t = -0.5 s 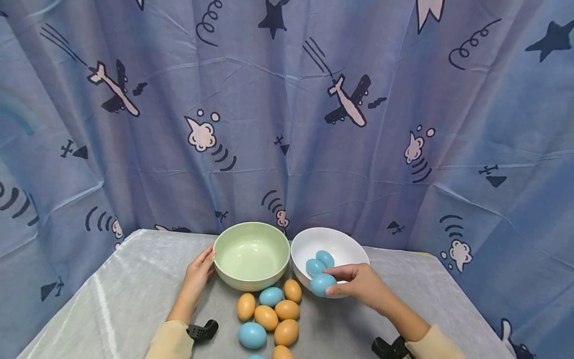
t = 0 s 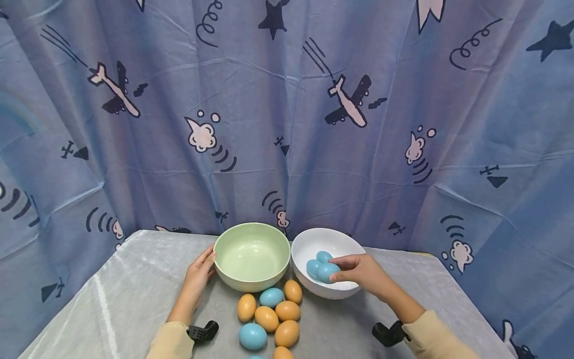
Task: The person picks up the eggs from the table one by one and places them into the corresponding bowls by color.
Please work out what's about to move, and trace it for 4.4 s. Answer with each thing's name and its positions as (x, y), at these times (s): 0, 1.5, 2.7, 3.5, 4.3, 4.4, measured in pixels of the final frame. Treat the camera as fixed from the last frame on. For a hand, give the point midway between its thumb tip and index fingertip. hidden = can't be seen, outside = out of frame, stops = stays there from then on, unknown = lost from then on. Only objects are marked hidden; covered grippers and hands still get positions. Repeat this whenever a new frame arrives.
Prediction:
right hand: (337, 269) (341, 274) (336, 261) (313, 307) (306, 345) (305, 347)

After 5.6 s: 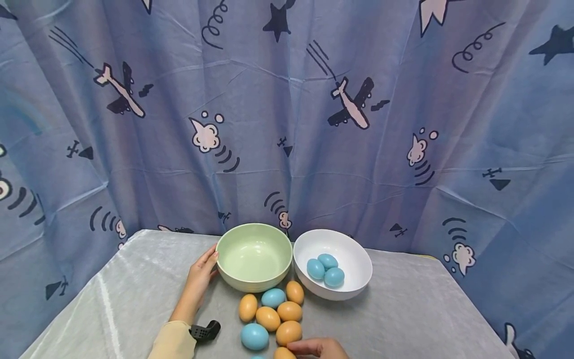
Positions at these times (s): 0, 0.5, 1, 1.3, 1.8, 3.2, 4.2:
orange egg: (284, 354) (283, 355) (283, 354) (286, 344) (278, 311) (255, 260) (245, 260)
right hand: (298, 354) (296, 355) (295, 352) (296, 340) (288, 304) (265, 257) (254, 260)

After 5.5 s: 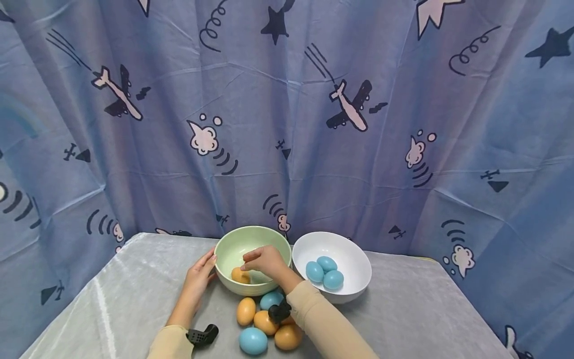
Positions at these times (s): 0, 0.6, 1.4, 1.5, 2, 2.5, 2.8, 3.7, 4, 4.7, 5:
orange egg: (288, 336) (288, 336) (288, 336) (288, 336) (288, 336) (287, 336) (287, 338) (284, 325) (283, 306) (276, 273) (271, 265)
right hand: (253, 265) (266, 272) (292, 307) (294, 311) (296, 322) (296, 328) (296, 333) (293, 320) (291, 302) (285, 270) (280, 262)

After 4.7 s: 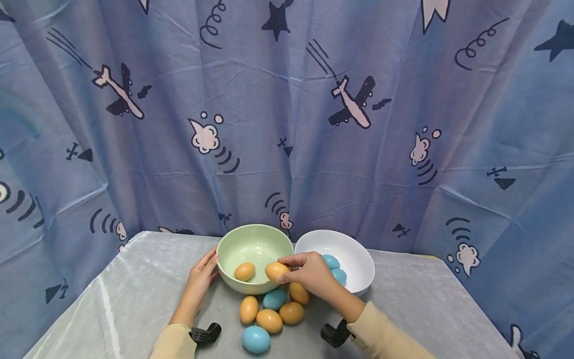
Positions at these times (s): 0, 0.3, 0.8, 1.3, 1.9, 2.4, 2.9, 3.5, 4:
orange egg: (278, 272) (273, 264) (264, 258) (260, 255) (260, 258) (260, 262) (259, 267) (261, 272) (261, 272)
right hand: (287, 269) (282, 261) (274, 255) (269, 251) (269, 254) (269, 259) (268, 263) (267, 259) (285, 275)

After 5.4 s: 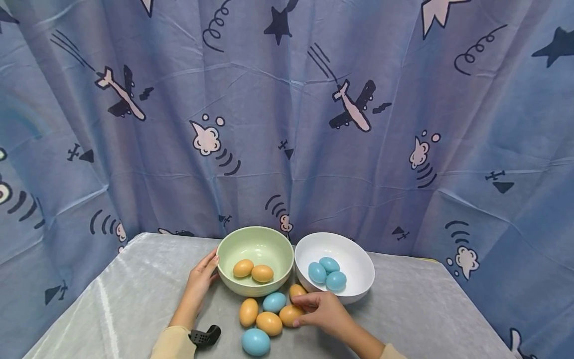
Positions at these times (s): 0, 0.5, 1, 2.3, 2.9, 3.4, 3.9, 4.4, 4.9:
orange egg: (291, 316) (292, 317) (292, 317) (268, 270) (261, 256) (257, 254) (256, 257) (255, 263) (254, 266)
right hand: (301, 311) (298, 314) (300, 316) (277, 267) (271, 254) (269, 251) (266, 255) (266, 262) (265, 265)

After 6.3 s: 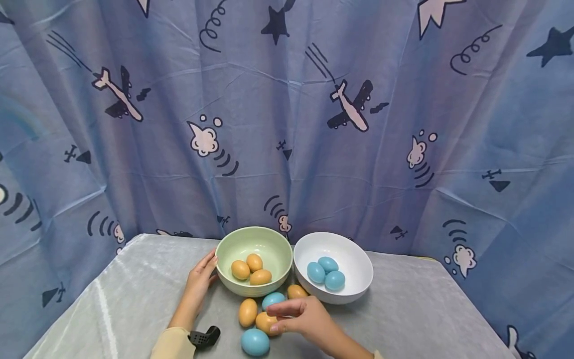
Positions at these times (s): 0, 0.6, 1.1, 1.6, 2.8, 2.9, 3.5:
blue egg: hidden hidden hidden hidden (268, 342) (274, 329) (299, 294)
right hand: (278, 316) (284, 348) outside outside (279, 337) (285, 326) (311, 290)

